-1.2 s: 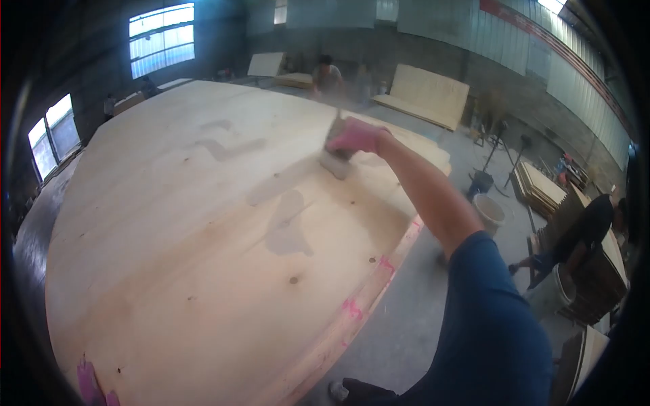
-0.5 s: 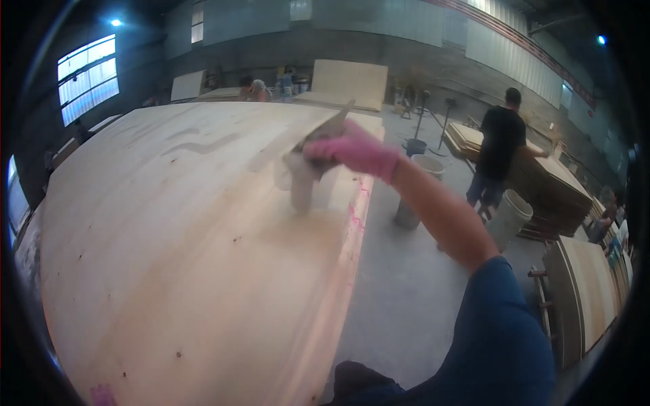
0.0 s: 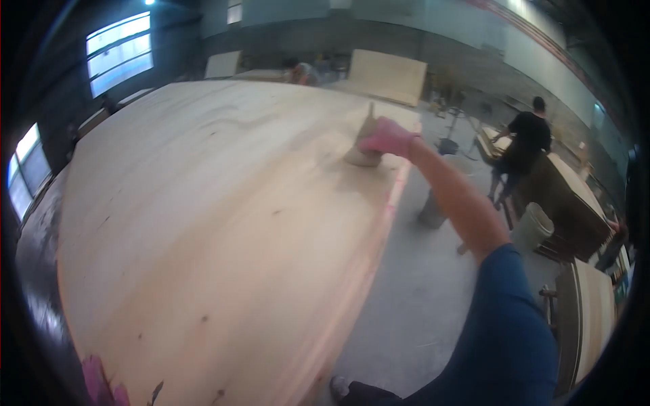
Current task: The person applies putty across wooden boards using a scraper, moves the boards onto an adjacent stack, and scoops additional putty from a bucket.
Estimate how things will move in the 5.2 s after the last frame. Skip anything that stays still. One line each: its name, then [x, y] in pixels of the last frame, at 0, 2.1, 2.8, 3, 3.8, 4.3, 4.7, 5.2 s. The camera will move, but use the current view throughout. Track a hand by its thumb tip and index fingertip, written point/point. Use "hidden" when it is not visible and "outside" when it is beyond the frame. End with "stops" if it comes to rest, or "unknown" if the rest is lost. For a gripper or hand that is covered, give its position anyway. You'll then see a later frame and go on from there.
metal putty scraper: [366, 137] [269, 167] [107, 287] [106, 266] [50, 275] [65, 318] hidden hidden
left hand: [119, 391]/[95, 361] [78, 230]/[79, 206] [69, 226]/[71, 208] [68, 226]/[70, 211] [64, 226]/[67, 211] [65, 224]/[67, 211] [66, 225]/[68, 214] [76, 362]/[68, 338]
right hand: [366, 149]/[371, 143] [273, 171]/[276, 160] [103, 285]/[108, 277] [101, 273]/[111, 268] [51, 282]/[55, 282] [63, 321]/[66, 313] unknown

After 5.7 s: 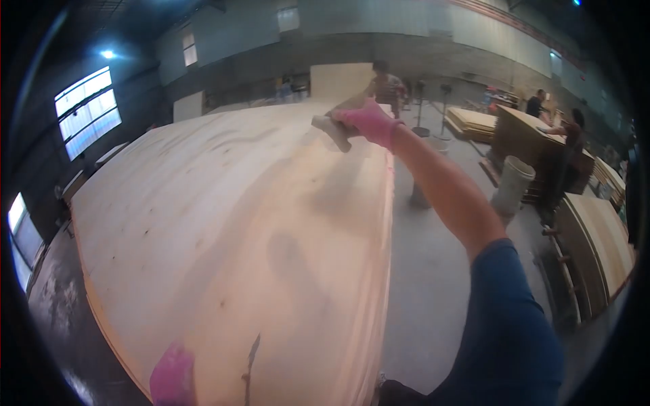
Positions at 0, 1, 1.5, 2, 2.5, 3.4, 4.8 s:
metal putty scraper: [341, 117] [246, 216] hidden outside [72, 339] [103, 218] [152, 146]
left hand: [220, 403]/[186, 356] outside/[182, 382] unknown
right hand: [335, 115]/[336, 114] [245, 237]/[244, 237] unknown

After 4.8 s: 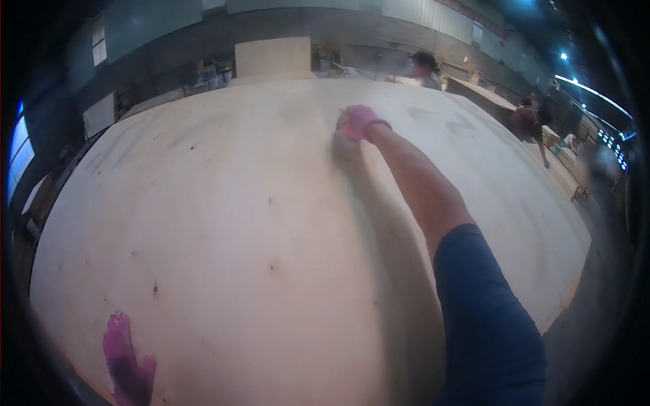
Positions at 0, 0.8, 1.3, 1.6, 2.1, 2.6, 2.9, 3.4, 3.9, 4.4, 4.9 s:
metal putty scraper: [343, 124] [454, 323] outside outside [125, 294] [40, 245] [83, 165] [98, 174] [56, 261] [52, 285] hidden
left hand: [151, 361]/[121, 325] [101, 357]/[88, 338] [96, 358]/[90, 336] [88, 361]/[75, 333] [49, 310]/[42, 298] [39, 294]/[34, 280] [38, 294]/[33, 277] unknown
right hand: [344, 129]/[347, 122] [461, 325]/[464, 313] outside outside [133, 310]/[130, 304] [37, 247]/[43, 240] [80, 170]/[86, 165] [96, 175]/[102, 169] [54, 265]/[58, 257] [52, 293]/[55, 286] unknown

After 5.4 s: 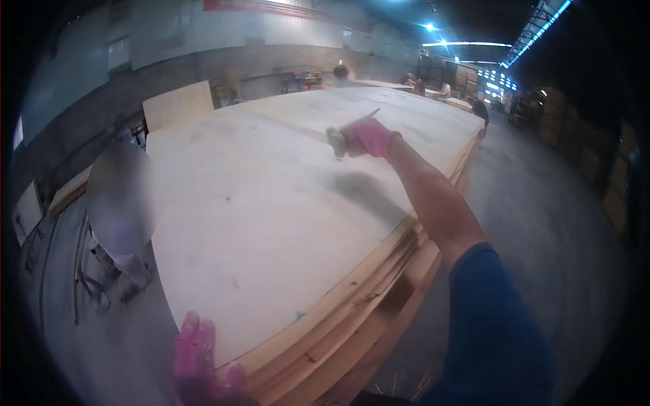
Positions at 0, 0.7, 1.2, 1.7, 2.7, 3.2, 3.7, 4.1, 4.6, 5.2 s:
metal putty scraper: [347, 134] [204, 194] [89, 266] [118, 184] [128, 139] [135, 118] [170, 113] [174, 119] [110, 149] hidden
thin wooden board: [310, 147] [310, 147] [310, 147] [310, 147] [310, 147] [310, 147] [310, 147] [176, 110] [169, 116] [156, 140]
left hand: [233, 367]/[208, 325] [158, 372]/[145, 337] [126, 286]/[131, 275] [115, 224]/[117, 216] [127, 147]/[129, 141] [139, 188]/[141, 190] [148, 183]/[153, 185] [154, 179]/[157, 182] [134, 157]/[134, 160] [134, 147]/[132, 153]
right hand: [345, 138]/[344, 140] [198, 204]/[213, 202] [89, 269]/[93, 258] [120, 180]/[120, 180] [128, 138]/[130, 137] [134, 116]/[137, 117] [170, 111]/[174, 113] [170, 120]/[175, 120] [110, 147]/[110, 151] [98, 228]/[98, 231]

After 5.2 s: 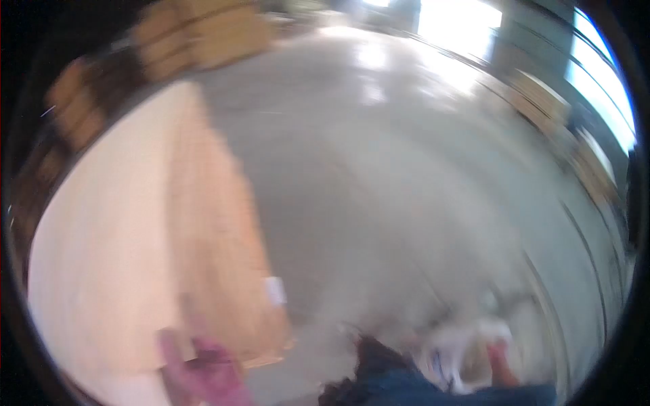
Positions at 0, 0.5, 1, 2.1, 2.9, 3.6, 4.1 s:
thin wooden board: [107, 228] [69, 351] hidden hidden hidden hidden outside
left hand: [163, 333]/[175, 306] outside unknown
right hand: [489, 337]/[488, 336] [299, 344]/[291, 338] outside unknown

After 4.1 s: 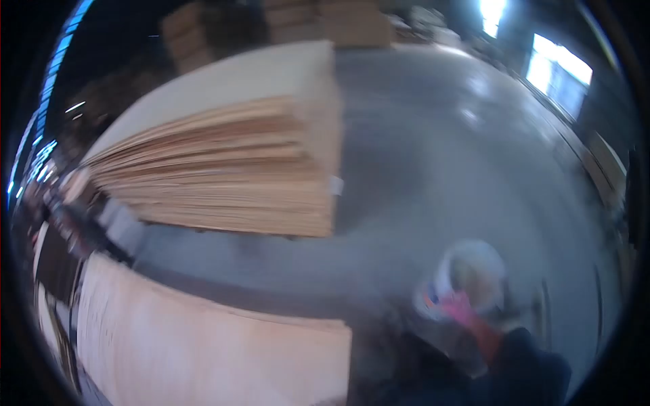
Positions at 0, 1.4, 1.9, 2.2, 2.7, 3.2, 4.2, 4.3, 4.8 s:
metal putty scraper: hidden [440, 294] [460, 270] [471, 236] [382, 118] [276, 42] [251, 61] [246, 66] [221, 60]
left hand: outside/[324, 403] [455, 280]/[447, 278] [451, 281]/[444, 281] [452, 229]/[458, 233] [348, 120]/[348, 104] [194, 105]/[190, 97] [155, 118]/[152, 115] [156, 118]/[153, 113] [140, 125]/[139, 121]
right hand: [442, 304]/[441, 301] [436, 296]/[440, 295] [460, 266]/[455, 267] [471, 234]/[464, 232] [374, 122]/[371, 116] [278, 35]/[272, 39] [247, 63]/[256, 60] [242, 69]/[252, 65] [219, 57]/[222, 57]

